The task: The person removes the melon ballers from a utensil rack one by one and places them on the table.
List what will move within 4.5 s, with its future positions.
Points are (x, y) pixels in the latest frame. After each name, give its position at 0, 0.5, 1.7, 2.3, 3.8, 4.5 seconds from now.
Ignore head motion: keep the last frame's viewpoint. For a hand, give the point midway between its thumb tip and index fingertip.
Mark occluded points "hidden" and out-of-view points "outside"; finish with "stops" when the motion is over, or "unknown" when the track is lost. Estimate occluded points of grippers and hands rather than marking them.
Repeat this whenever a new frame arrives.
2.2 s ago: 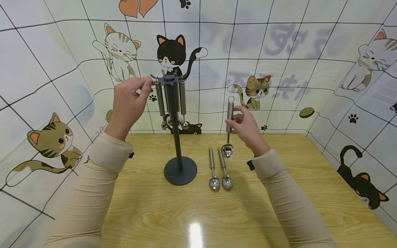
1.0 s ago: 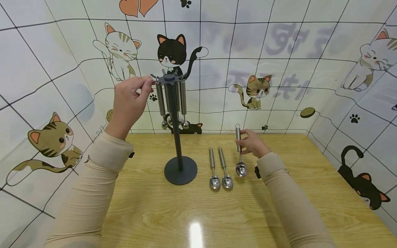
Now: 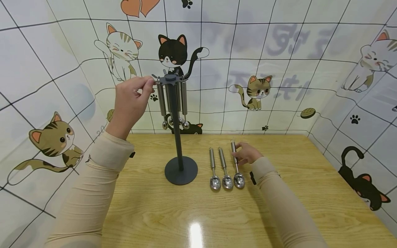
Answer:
large steel scoop: (236, 165) (237, 167) (234, 168) (232, 178) stops
right hand: (235, 151) (236, 154) (236, 156) (237, 146) (186, 96) (188, 93)

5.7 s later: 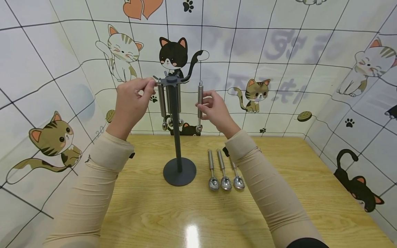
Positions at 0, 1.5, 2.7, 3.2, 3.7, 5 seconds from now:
small steel melon baller: (200, 107) (223, 124) (242, 146) (246, 154) (246, 163) (244, 167)
right hand: (201, 99) (224, 114) (242, 136) (246, 144) (245, 152) (244, 159)

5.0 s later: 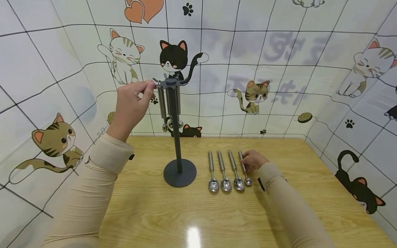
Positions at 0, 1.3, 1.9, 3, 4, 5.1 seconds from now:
small steel melon baller: (179, 107) (179, 107) (179, 107) (178, 106) (179, 105) (187, 103)
right hand: (244, 160) (246, 153) (225, 126) (181, 97) (180, 98) (188, 96)

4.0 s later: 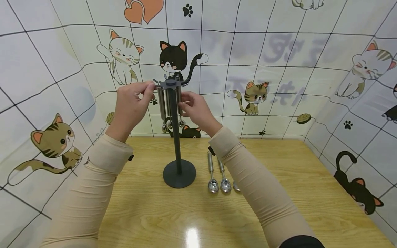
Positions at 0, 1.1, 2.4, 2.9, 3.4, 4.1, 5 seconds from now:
small steel melon baller: (180, 106) (187, 104) (201, 109) (210, 109) (218, 113) (234, 122) (249, 131)
right hand: (180, 99) (188, 97) (202, 99) (211, 101) (220, 105) (235, 115) (251, 125)

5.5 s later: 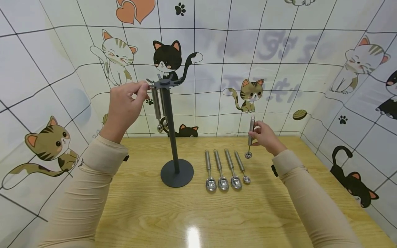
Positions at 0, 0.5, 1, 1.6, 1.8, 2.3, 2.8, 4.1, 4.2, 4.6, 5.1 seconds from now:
small steel melon baller: (251, 137) (253, 147) (255, 156) (255, 162) (254, 163) (253, 165) stops
left hand: (147, 91) (146, 92) (148, 90) (148, 90) (148, 90) (148, 91) (145, 92) (148, 91) (148, 90) (153, 86) (159, 80)
right hand: (252, 130) (253, 139) (253, 147) (254, 154) (253, 156) (252, 157) (251, 158) (250, 159) (251, 158) (251, 151) (249, 149)

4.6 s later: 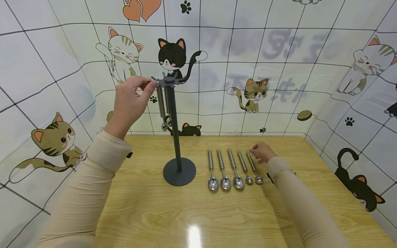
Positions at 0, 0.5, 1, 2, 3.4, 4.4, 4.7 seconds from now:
right hand: (253, 151) (252, 149) (249, 148) (237, 138) (191, 105) (171, 94) (171, 94)

